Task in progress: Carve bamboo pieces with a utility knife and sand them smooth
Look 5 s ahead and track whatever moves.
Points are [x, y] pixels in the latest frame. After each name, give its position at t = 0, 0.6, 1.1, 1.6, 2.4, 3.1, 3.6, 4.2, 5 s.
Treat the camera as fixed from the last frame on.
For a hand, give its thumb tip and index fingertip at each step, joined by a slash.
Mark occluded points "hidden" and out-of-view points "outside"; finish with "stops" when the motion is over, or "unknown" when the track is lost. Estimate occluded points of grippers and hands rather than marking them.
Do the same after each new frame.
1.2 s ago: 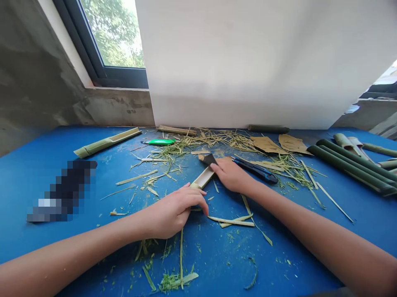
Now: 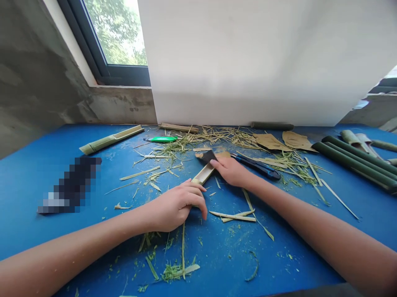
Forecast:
tan and black sandpaper sheet: [212, 157] [204, 166] [205, 163] [206, 163] [200, 171] [209, 156] [199, 169] [205, 166] [203, 166]
left hand: [187, 205]/[205, 223] [188, 204]/[204, 221] [188, 203]/[205, 220] [188, 203]/[204, 220] [189, 203]/[204, 219] [189, 203]/[203, 218] [200, 205]/[212, 211] [193, 190]/[191, 184] [195, 188]/[184, 188]
right hand: [204, 169]/[195, 168] [204, 169]/[196, 165] [205, 168]/[196, 166] [203, 169]/[194, 167] [203, 171]/[193, 167] [207, 160]/[205, 167] [197, 172]/[192, 180] [201, 174]/[189, 169] [200, 174]/[190, 171]

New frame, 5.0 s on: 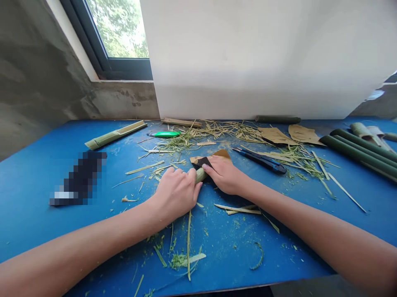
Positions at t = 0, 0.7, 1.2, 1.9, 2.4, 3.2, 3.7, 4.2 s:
right hand: [205, 169]/[194, 167] [204, 168]/[198, 172] [204, 167]/[197, 170] [202, 167]/[198, 172] [204, 167]/[197, 170] [206, 166]/[199, 169] [208, 162]/[201, 166] [210, 160]/[203, 164]

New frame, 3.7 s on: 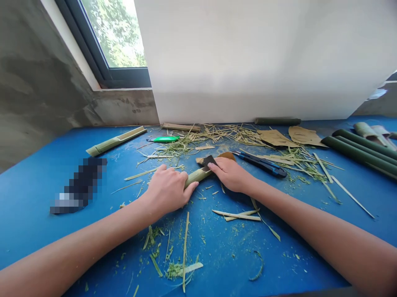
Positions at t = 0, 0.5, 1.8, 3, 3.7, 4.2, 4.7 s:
tan and black sandpaper sheet: [213, 160] [211, 160] [206, 167] [217, 155] [207, 166] [214, 158] [215, 158]
right hand: [206, 164]/[200, 169] [208, 162]/[202, 166] [205, 165]/[197, 162] [210, 165]/[201, 162] [207, 167]/[198, 158] [209, 163]/[201, 158] [206, 167]/[202, 171]

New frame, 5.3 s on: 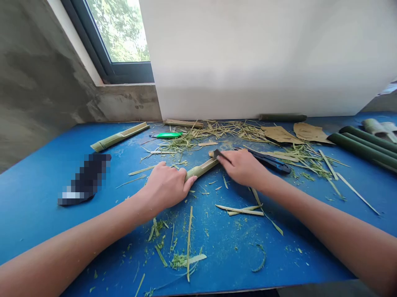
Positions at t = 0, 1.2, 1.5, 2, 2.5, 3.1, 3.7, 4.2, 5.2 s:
tan and black sandpaper sheet: [218, 154] [207, 160] [206, 161] [208, 160] [211, 155] [218, 156] [211, 164] [224, 155] [210, 167]
right hand: [212, 161]/[212, 168] [202, 167]/[192, 160] [201, 167]/[191, 160] [204, 165]/[194, 162] [204, 164]/[197, 158] [218, 160]/[221, 166] [214, 169]/[215, 175] [218, 166]/[218, 170] [218, 169]/[218, 172]

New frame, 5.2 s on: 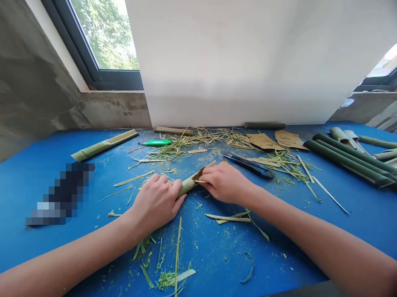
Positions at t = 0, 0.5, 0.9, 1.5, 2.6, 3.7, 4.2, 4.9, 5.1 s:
carved green bamboo piece: [187, 185] [188, 185] [188, 184] [187, 189] [188, 191] [168, 204] [172, 198] [182, 176] [167, 200]
tan and black sandpaper sheet: [201, 175] [221, 164] [228, 149] [202, 176] [211, 170] [185, 220] [177, 255] [170, 227] [179, 226]
left hand: [184, 193]/[173, 193] [185, 194]/[173, 194] [185, 194]/[173, 193] [185, 198]/[173, 195] [167, 180]/[184, 175] [181, 174]/[187, 176] [183, 179]/[189, 177] stops
right hand: [208, 176]/[208, 180] [217, 172]/[220, 175] [223, 152]/[224, 156] [208, 184]/[201, 173] [214, 171]/[206, 165] [185, 225]/[168, 223] [174, 254]/[164, 255] [180, 222]/[164, 217] [180, 227]/[163, 219]

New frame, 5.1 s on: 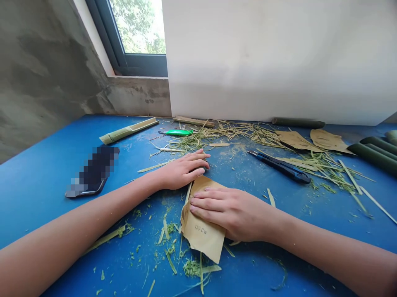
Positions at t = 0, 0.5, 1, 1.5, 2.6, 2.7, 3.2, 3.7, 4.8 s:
carved green bamboo piece: [189, 191] [187, 201] [187, 198] [191, 188] [188, 196] [193, 189] [191, 194] [193, 186] [200, 172]
tan and black sandpaper sheet: [203, 220] [203, 216] [201, 226] [200, 237] [201, 219] [199, 240] [256, 148] [243, 148] [238, 152]
left hand: [204, 172]/[209, 171] [206, 173]/[211, 173] [207, 171]/[213, 170] [205, 170]/[211, 167] [205, 170]/[210, 166] [205, 169]/[210, 166] [202, 168]/[207, 166] [196, 171]/[193, 169] [202, 174]/[190, 173]
right hand: [205, 221]/[187, 210] [201, 220]/[190, 216] [198, 219]/[188, 216] [199, 223]/[185, 217] [199, 227]/[189, 227] [200, 222]/[189, 224] [245, 157]/[240, 162] [239, 150]/[242, 158] [249, 146]/[240, 139]

